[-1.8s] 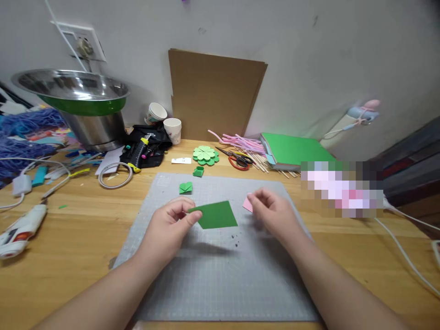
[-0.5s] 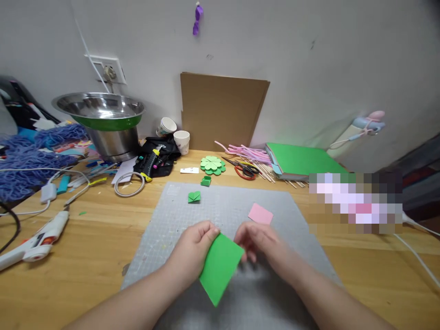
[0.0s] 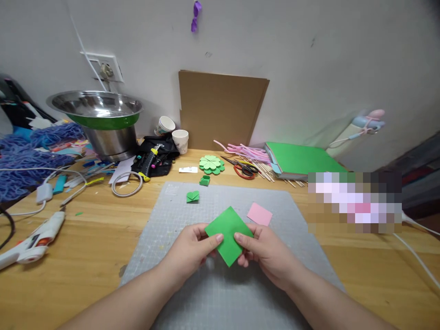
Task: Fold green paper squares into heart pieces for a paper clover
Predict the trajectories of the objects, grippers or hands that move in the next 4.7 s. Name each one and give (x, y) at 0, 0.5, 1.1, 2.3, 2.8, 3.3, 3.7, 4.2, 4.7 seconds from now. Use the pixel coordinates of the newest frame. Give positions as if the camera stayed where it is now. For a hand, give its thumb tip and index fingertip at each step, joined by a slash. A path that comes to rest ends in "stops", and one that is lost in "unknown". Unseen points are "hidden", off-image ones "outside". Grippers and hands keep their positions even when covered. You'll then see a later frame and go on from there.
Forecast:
green paper square: (229, 236) (232, 234) (236, 247) (236, 259) (233, 259) (231, 242) (231, 243) (235, 229) (228, 238)
left hand: (228, 233)/(222, 242) (227, 248)/(216, 258) (220, 250)/(216, 257) (253, 291)/(232, 280) (245, 283)/(229, 286) (230, 241)/(230, 242) (230, 243)/(228, 248) (225, 231)/(222, 243) (225, 233)/(204, 244)
right hand: (234, 235)/(232, 243) (231, 237)/(230, 239) (236, 243)/(238, 228) (234, 297)/(244, 282) (238, 288)/(245, 286) (235, 240)/(234, 241) (233, 243)/(230, 241) (237, 227)/(237, 234) (242, 220)/(248, 234)

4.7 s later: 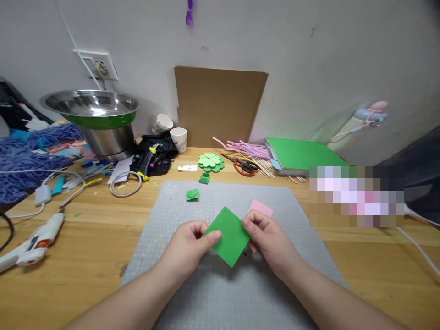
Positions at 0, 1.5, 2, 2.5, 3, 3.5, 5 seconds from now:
green paper square: (228, 237) (227, 235) (228, 244) (230, 245) (231, 250) (231, 249) (239, 244)
left hand: (225, 231)/(204, 243) (222, 236)/(208, 242) (225, 240)/(219, 229) (230, 236)/(221, 250) (232, 244)/(223, 244) (234, 241)/(220, 248) (237, 248)/(228, 249)
right hand: (242, 218)/(248, 232) (235, 242)/(227, 231) (223, 247)/(229, 239) (229, 239)/(230, 243) (231, 240)/(229, 243) (227, 240)/(224, 246) (233, 236)/(233, 240)

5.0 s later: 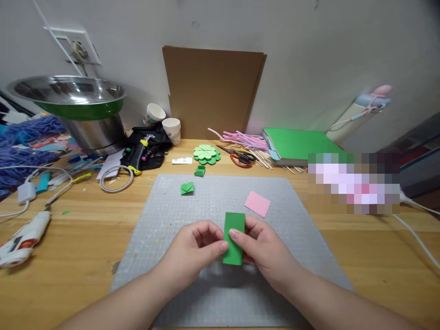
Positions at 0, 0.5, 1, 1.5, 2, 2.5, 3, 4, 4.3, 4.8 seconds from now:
green paper square: (234, 238) (221, 240) (225, 235) (224, 235) (224, 236) (224, 237) (228, 251) (223, 232) (226, 238) (224, 245)
left hand: (232, 243)/(223, 244) (219, 235)/(216, 240) (222, 233)/(219, 233) (222, 233)/(216, 235) (223, 232)/(216, 236) (221, 231)/(215, 236) (222, 248)/(218, 256) (220, 235)/(218, 249) (225, 244)/(224, 238) (220, 246)/(221, 252)
right hand: (227, 231)/(228, 235) (223, 235)/(226, 236) (225, 231)/(224, 232) (224, 232)/(222, 233) (225, 233)/(223, 234) (224, 230)/(222, 235) (219, 247)/(227, 249) (231, 225)/(230, 229) (231, 231)/(233, 237) (234, 246)/(235, 251)

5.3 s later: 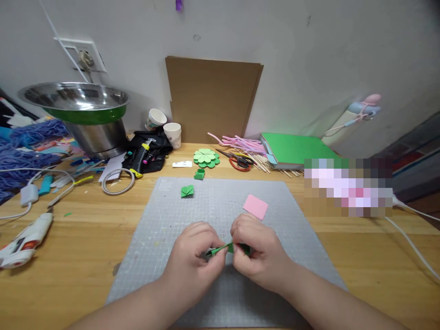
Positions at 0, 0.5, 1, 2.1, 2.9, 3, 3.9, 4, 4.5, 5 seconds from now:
green paper square: (225, 247) (215, 231) (219, 251) (233, 237) (223, 232) (224, 233) (223, 229) (219, 229) (216, 247) (219, 245)
left hand: (221, 248)/(222, 260) (210, 225)/(201, 236) (218, 244)/(217, 253) (213, 239)/(223, 243) (217, 227)/(216, 235) (218, 230)/(217, 235) (225, 232)/(223, 231) (218, 223)/(219, 230) (221, 232)/(213, 239) (225, 233)/(217, 236)
right hand: (239, 248)/(243, 254) (248, 216)/(246, 220) (224, 245)/(232, 260) (232, 220)/(234, 238) (225, 229)/(221, 231) (224, 230)/(222, 232) (242, 242)/(224, 230) (239, 244)/(217, 232) (221, 237)/(226, 242) (226, 236)/(222, 242)

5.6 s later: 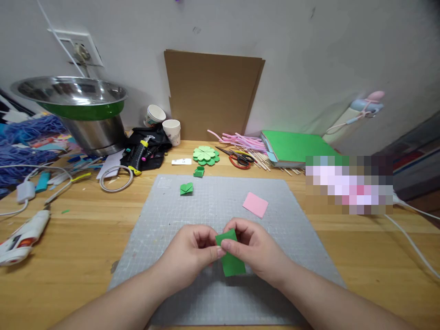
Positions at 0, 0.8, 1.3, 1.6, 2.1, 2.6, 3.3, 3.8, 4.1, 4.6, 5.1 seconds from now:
green paper square: (231, 254) (231, 258) (232, 263) (230, 256) (192, 210) (226, 255) (226, 249) (227, 254) (227, 248) (224, 238) (226, 228)
left hand: (230, 249)/(217, 255) (234, 253)/(218, 256) (230, 251)/(221, 260) (227, 244)/(218, 258) (180, 206)/(178, 213) (220, 236)/(214, 248) (219, 228)/(209, 240) (224, 245)/(218, 259) (215, 236)/(213, 250) (206, 232)/(209, 239) (215, 220)/(214, 228)
right hand: (220, 244)/(227, 240) (228, 228)/(231, 238) (224, 241)/(230, 252) (229, 245)/(233, 251) (237, 232)/(241, 237) (218, 244)/(223, 248) (226, 236)/(230, 247) (230, 246)/(234, 252) (240, 244)/(243, 252) (242, 239)/(245, 245) (226, 226)/(227, 226)

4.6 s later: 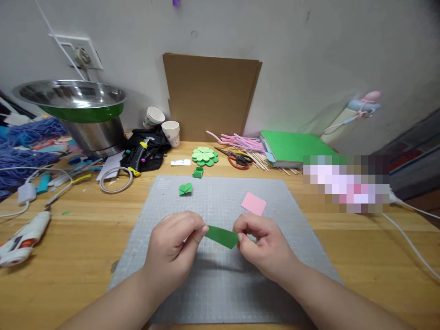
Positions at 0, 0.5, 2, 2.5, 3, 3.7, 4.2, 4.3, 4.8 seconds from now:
green paper square: (222, 237) (224, 227) (221, 234) (220, 229) (218, 227) (219, 227) (220, 226) (225, 229) (225, 225)
left hand: (204, 231)/(207, 238) (213, 219)/(213, 227) (217, 230)/(212, 236) (221, 244)/(221, 239) (225, 245)/(222, 217) (219, 233)/(222, 215) (209, 217)/(210, 197) (212, 225)/(221, 216) (222, 237)/(226, 236)
right hand: (240, 238)/(243, 243) (224, 225)/(225, 226) (223, 230)/(215, 237) (229, 214)/(222, 222) (223, 230)/(218, 206) (223, 234)/(219, 204) (230, 223)/(229, 199) (230, 220)/(227, 204) (227, 220)/(225, 216)

